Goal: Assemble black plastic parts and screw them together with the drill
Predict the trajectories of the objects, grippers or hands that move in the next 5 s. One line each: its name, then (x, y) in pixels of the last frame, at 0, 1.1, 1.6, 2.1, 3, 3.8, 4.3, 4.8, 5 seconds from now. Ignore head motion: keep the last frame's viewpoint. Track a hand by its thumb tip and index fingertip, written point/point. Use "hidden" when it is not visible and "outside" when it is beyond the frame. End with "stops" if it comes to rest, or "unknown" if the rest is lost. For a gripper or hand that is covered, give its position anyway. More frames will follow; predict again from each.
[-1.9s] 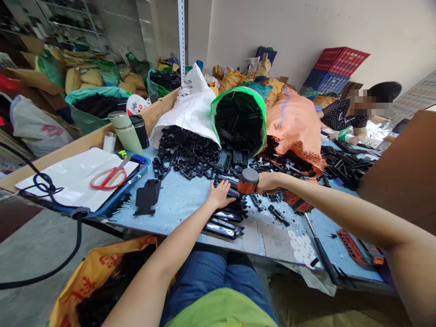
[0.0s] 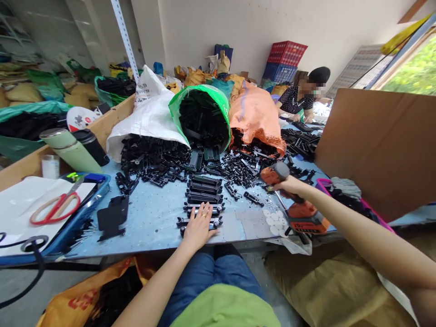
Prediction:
orange and grey cordless drill: (293, 197) (300, 191) stops
bunch of assembled black plastic stands: (204, 202) (203, 208) (171, 272) outside hidden hidden hidden hidden hidden
short black plastic link: hidden hidden hidden hidden hidden (179, 171) (194, 214) (211, 216) (213, 216)
long flat black plastic bar: hidden hidden hidden hidden hidden (205, 166) (217, 219) (223, 223) (223, 219)
left hand: (218, 229)/(213, 207) (196, 245)/(199, 247) (137, 295)/(158, 273) outside (188, 155)/(186, 148) (181, 175)/(179, 167) (197, 214)/(196, 211) (210, 220)/(210, 210) (213, 223)/(214, 211)
right hand: (274, 190)/(275, 190) (202, 187)/(200, 183) (169, 253)/(164, 233) outside unknown

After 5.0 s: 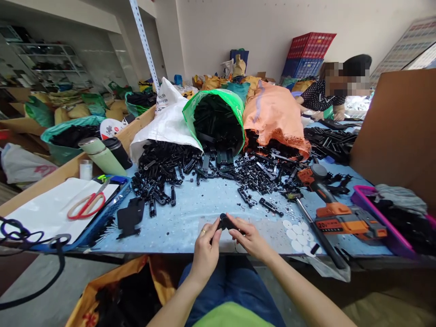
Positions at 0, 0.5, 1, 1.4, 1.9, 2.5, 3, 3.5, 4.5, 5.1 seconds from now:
short black plastic link: (220, 224) (225, 218) (216, 222) (223, 240) hidden hidden (232, 236) (232, 236) (230, 236) (221, 232)
long flat black plastic bar: (232, 229) (233, 226) (228, 225) (222, 224) (222, 224) (220, 227) (237, 224) (237, 224) (235, 225) (233, 224)
black plastic arm with hooked end: hidden hidden hidden hidden (253, 234) (255, 222) (266, 229) (269, 234) stops
left hand: (221, 231)/(223, 218) (220, 223)/(224, 211) (218, 223)/(214, 208) (224, 227)/(232, 219) (232, 230)/(238, 223) (236, 237)/(234, 223) (254, 197)/(256, 198) (226, 203)/(232, 203) (220, 221)/(224, 216) (228, 238)/(227, 243)
right hand: (231, 232)/(225, 215) (230, 232)/(230, 212) (240, 190)/(238, 181) (261, 168)/(263, 165) (252, 247)/(255, 242) (247, 234)/(250, 230) (265, 226)/(265, 223) (271, 191)/(268, 189) (252, 225)/(247, 218) (220, 235)/(214, 218)

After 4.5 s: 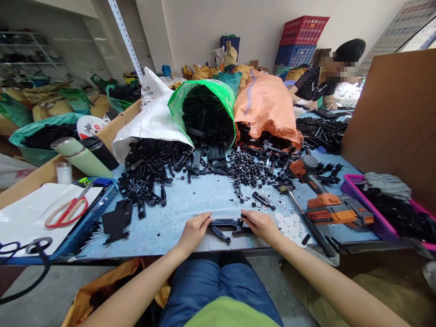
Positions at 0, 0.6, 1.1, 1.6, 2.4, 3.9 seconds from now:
short black plastic link: (220, 234) (212, 230) (212, 236) hidden hidden hidden
long flat black plastic bar: (225, 223) (223, 222) (223, 226) (232, 235) (202, 185) (202, 185)
black plastic arm with hooked end: (251, 233) (251, 233) (251, 233) (247, 241) hidden hidden
left hand: (211, 219)/(215, 213) (220, 235)/(219, 239) (217, 235)/(214, 241) (236, 235)/(225, 232) (208, 181)/(203, 173) (214, 217)/(218, 205)
right hand: (244, 220)/(239, 214) (210, 233)/(204, 216) (210, 227)/(204, 219) (254, 239)/(263, 241) (220, 148)/(224, 149) (230, 214)/(222, 200)

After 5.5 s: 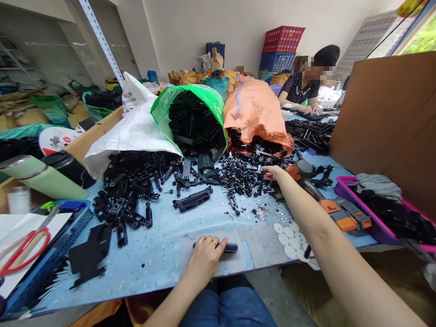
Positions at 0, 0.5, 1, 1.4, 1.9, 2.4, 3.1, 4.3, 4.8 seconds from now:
long flat black plastic bar: (216, 247) (213, 247) (212, 245) (212, 246) (213, 246) (211, 248) (220, 245) (232, 251) (232, 251)
black plastic arm with hooked end: hidden hidden hidden (243, 260) (248, 257) (245, 251) (253, 251) (257, 252) (257, 252)
left hand: (215, 249)/(228, 239) (223, 247)/(228, 236) (222, 246)/(227, 234) (225, 245)/(229, 236) (226, 246)/(231, 237) (236, 262)/(229, 237) (250, 241)/(245, 228) unknown
right hand: (266, 163)/(265, 164) (258, 162)/(261, 165) (252, 164)/(257, 161) (252, 260)/(249, 252) (246, 263)/(249, 253) (244, 254)/(244, 247) (250, 250)/(249, 241) (254, 231)/(251, 231) (241, 189)/(241, 187)

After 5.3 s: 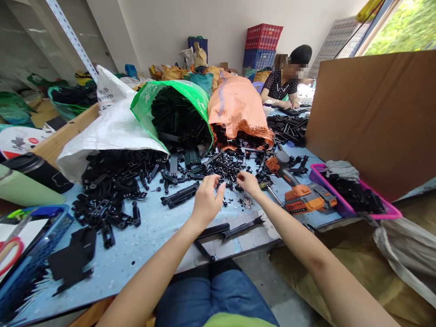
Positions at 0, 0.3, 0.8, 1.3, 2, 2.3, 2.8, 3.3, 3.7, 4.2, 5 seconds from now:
long flat black plastic bar: (213, 230) (213, 230) (209, 233) (205, 236) (206, 236) (206, 239) (216, 237) (220, 235) (219, 288) (179, 201) (181, 202)
black plastic arm with hooked end: (243, 228) (243, 228) (243, 228) (243, 228) (243, 228) (243, 228) (239, 240) (235, 238) hidden hidden hidden
left hand: (224, 187)/(223, 180) (243, 200)/(247, 202) (184, 231)/(188, 232) (187, 232)/(191, 232) (208, 248)/(206, 257) (205, 249)/(202, 258) (228, 253)/(220, 228) (223, 247)/(216, 231) (185, 296)/(219, 267) (192, 202)/(188, 188) (173, 216)/(175, 209)
right hand: (239, 179)/(237, 179) (257, 185)/(255, 185) (231, 224)/(226, 223) (232, 229)/(225, 224) (203, 237)/(188, 230) (208, 239)/(190, 230) (232, 238)/(225, 224) (239, 241)/(246, 231) (226, 255)/(203, 237) (183, 160)/(186, 157) (199, 231)/(194, 214)

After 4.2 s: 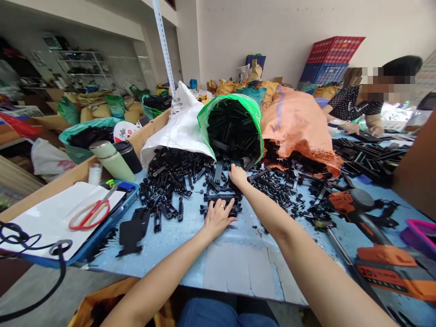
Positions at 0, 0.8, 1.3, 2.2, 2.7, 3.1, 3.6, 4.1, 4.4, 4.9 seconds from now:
short black plastic link: hidden (218, 226) (238, 258) (257, 259) hidden hidden hidden hidden hidden (246, 285)
long flat black plastic bar: hidden (244, 246) (259, 265) (270, 279) (259, 277) (251, 259) (248, 259) (247, 268) (247, 268) (259, 265)
left hand: (234, 215)/(232, 200) (219, 226)/(219, 219) (238, 263)/(240, 243) (251, 258)/(251, 239) (244, 267)/(255, 252) (241, 257)/(250, 248) (259, 265)/(263, 256) (273, 293)/(264, 267) (277, 298)/(263, 269) (271, 204)/(267, 200)
right hand: (231, 169)/(233, 167) (242, 253)/(239, 232) (256, 271)/(249, 248) (264, 259)/(255, 236) (272, 211)/(270, 203) (299, 173)/(299, 174) (288, 287)/(289, 280) (282, 290)/(286, 282) (284, 288)/(289, 280) (287, 288)/(288, 277)

